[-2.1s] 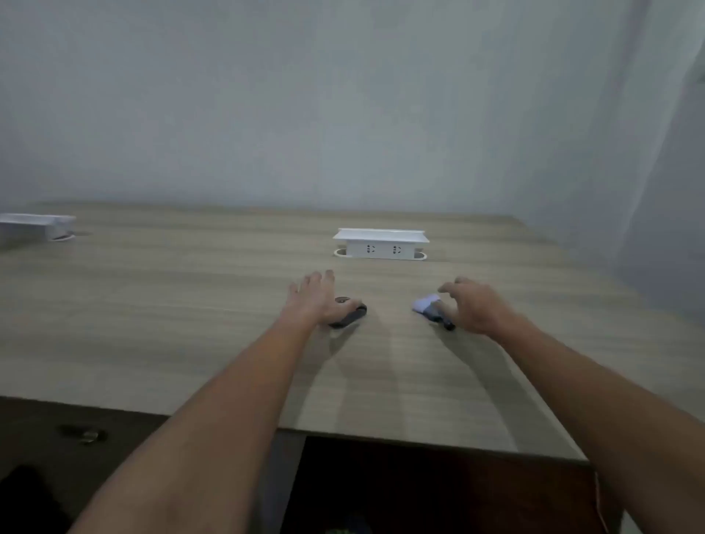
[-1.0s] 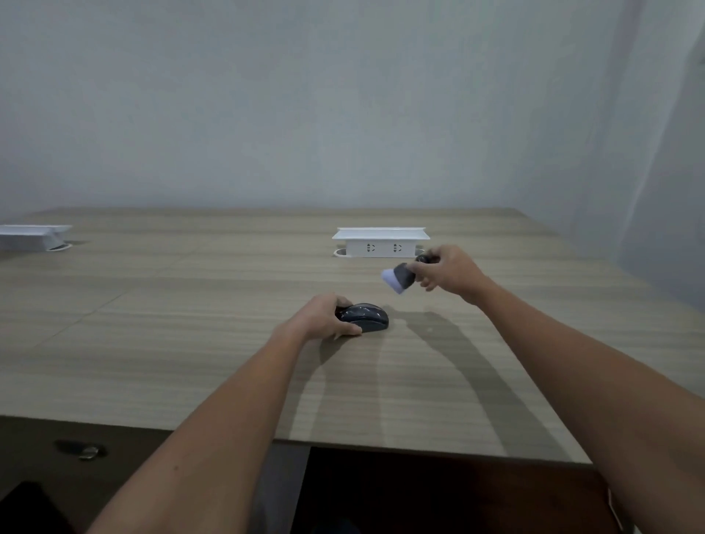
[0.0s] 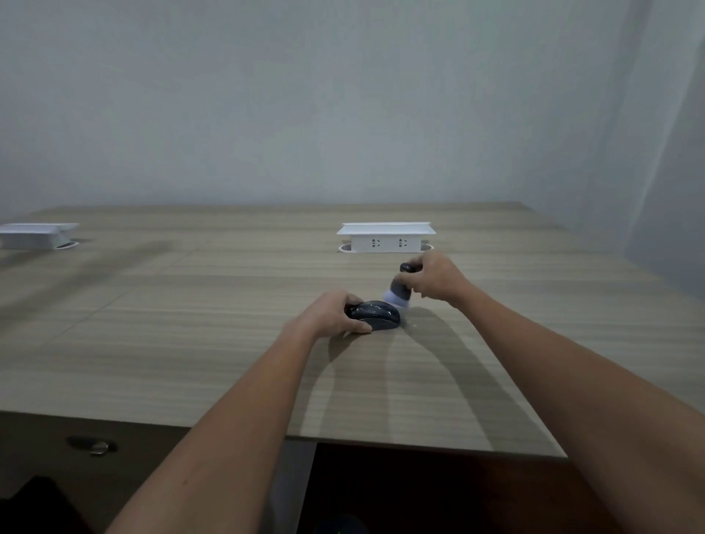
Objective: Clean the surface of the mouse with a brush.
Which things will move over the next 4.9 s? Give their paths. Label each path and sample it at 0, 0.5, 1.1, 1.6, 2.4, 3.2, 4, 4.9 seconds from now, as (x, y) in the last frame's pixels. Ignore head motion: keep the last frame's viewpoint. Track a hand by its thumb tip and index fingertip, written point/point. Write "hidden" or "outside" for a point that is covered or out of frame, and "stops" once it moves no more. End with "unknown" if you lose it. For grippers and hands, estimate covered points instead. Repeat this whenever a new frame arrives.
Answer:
black-handled brush with white bristles: (402, 287) (407, 296) (418, 295) (404, 299) (392, 286) (388, 282) (387, 292) (404, 299)
left hand: (370, 330)/(368, 316) (373, 329)/(366, 317) (374, 329)/(364, 317) (376, 330)/(362, 318) (374, 326)/(366, 317) (373, 328)/(363, 317) (367, 327)/(364, 316) (370, 310)/(360, 300)
right hand: (403, 283)/(412, 290) (408, 285)/(413, 293) (413, 287)/(425, 293) (409, 291)/(418, 299) (395, 280)/(407, 290) (386, 274)/(400, 280) (390, 285)/(407, 288) (413, 291)/(423, 302)

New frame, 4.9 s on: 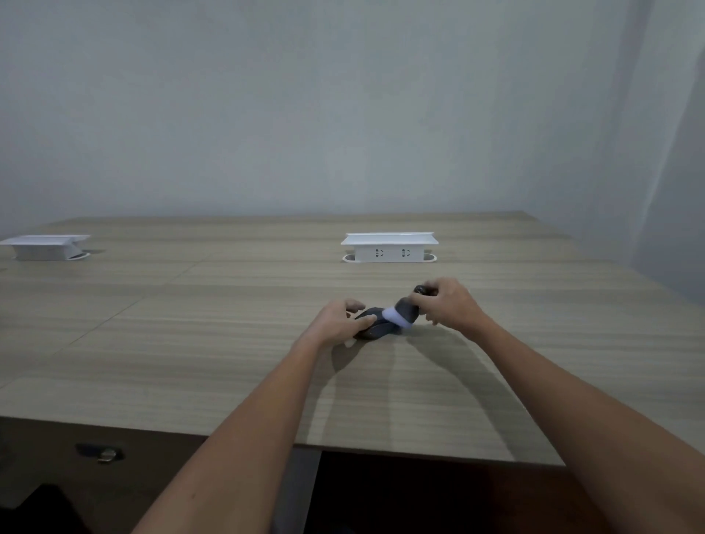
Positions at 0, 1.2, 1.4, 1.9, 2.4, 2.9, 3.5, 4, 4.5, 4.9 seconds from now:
black-handled brush with white bristles: (408, 308) (399, 318) (404, 313) (413, 311) (400, 323) (392, 322) (395, 321) (412, 309) (398, 317) (415, 307)
right hand: (416, 300)/(426, 311) (400, 310)/(406, 316) (405, 305)/(412, 313) (412, 304)/(423, 315) (402, 312)/(410, 321) (397, 311)/(406, 324) (399, 309)/(408, 321) (410, 301)/(416, 310) (402, 307)/(408, 318) (416, 301)/(425, 315)

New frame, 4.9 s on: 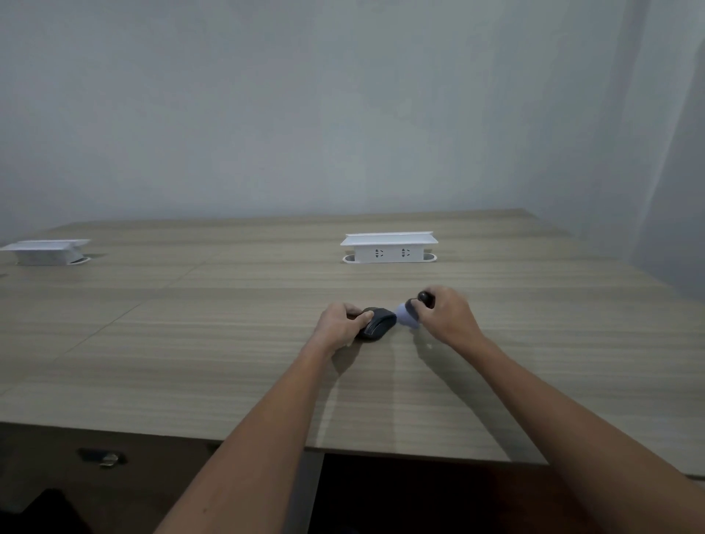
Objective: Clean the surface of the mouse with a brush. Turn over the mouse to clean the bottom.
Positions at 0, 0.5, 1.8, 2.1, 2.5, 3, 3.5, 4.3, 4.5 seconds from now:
black-handled brush with white bristles: (414, 307) (406, 306) (422, 306) (421, 308) (411, 306) (425, 314) (416, 312) (415, 322) (418, 318)
left hand: (370, 311)/(368, 317) (370, 307)/(366, 330) (378, 339)/(385, 310) (375, 339)/(379, 311) (372, 340)/(376, 314) (372, 341)/(376, 314) (369, 338)/(375, 312) stops
right hand: (415, 301)/(424, 315) (411, 298)/(414, 310) (423, 300)/(433, 309) (422, 303)/(432, 311) (415, 298)/(424, 309) (426, 305)/(430, 311) (426, 310)/(425, 308) (428, 319)/(428, 317) (434, 318)/(435, 316)

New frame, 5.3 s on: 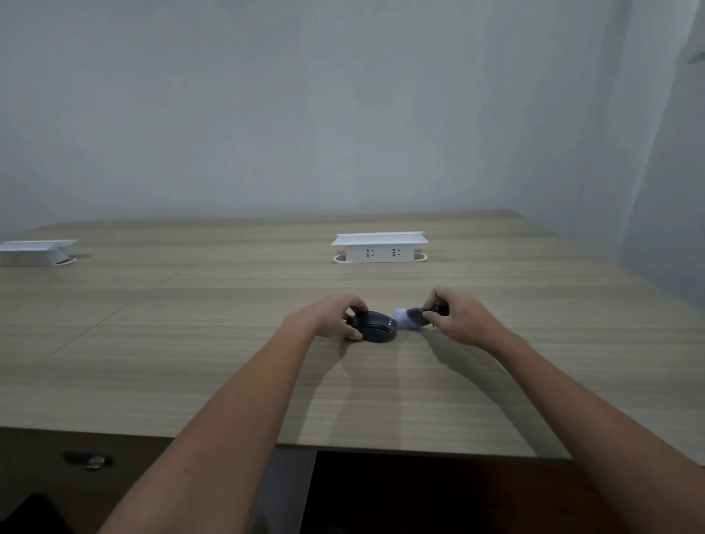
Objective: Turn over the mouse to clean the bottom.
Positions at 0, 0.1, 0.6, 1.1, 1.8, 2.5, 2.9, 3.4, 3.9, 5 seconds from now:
black-handled brush with white bristles: (418, 316) (412, 310) (404, 321) (403, 319) (392, 329) (397, 325) (414, 314) (386, 331) (404, 315) (402, 321)
left hand: (358, 337)/(364, 312) (361, 338)/(364, 314) (373, 322)/(366, 307) (366, 319)/(368, 311) (369, 319)/(367, 313) (369, 318)/(367, 312) (366, 318)/(367, 313) stops
right hand: (427, 313)/(429, 312) (423, 307)/(425, 306) (413, 315)/(413, 315) (408, 312)/(411, 313) (396, 320)/(397, 321) (400, 317)/(402, 319) (411, 311)/(415, 311) (390, 327)/(393, 326) (404, 311)/(407, 310) (403, 315)/(405, 316)

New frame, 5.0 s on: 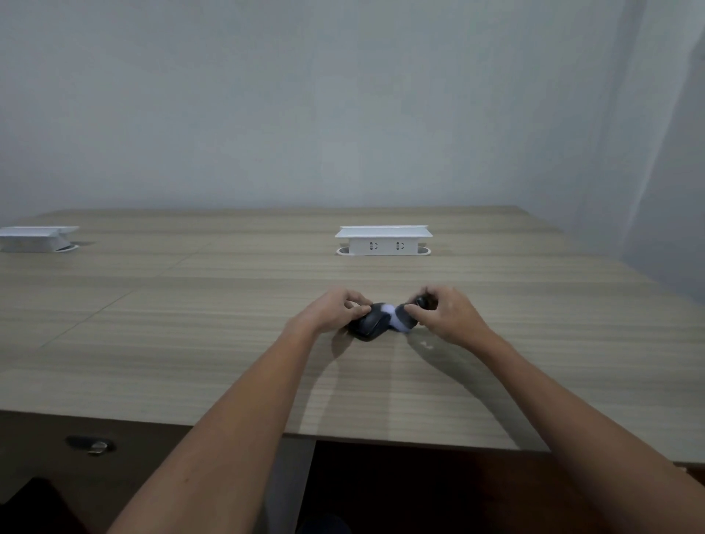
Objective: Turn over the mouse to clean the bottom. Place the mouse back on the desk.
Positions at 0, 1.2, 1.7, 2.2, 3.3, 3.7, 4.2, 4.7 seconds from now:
black-handled brush with white bristles: (407, 314) (408, 301) (416, 317) (413, 322) (434, 308) (443, 302) (445, 307) (425, 288)
left hand: (368, 306)/(371, 305) (368, 322)/(370, 297) (372, 330)/(380, 306) (374, 331)/(380, 307) (372, 328)/(373, 312) (370, 323)/(365, 304) (383, 314)/(360, 301) (384, 318)/(360, 307)
right hand: (408, 308)/(410, 309) (413, 291)/(421, 302) (420, 306)/(421, 311) (415, 313)/(414, 315) (437, 302)/(435, 303) (450, 302)/(446, 302) (450, 321)/(438, 302) (432, 285)/(430, 289)

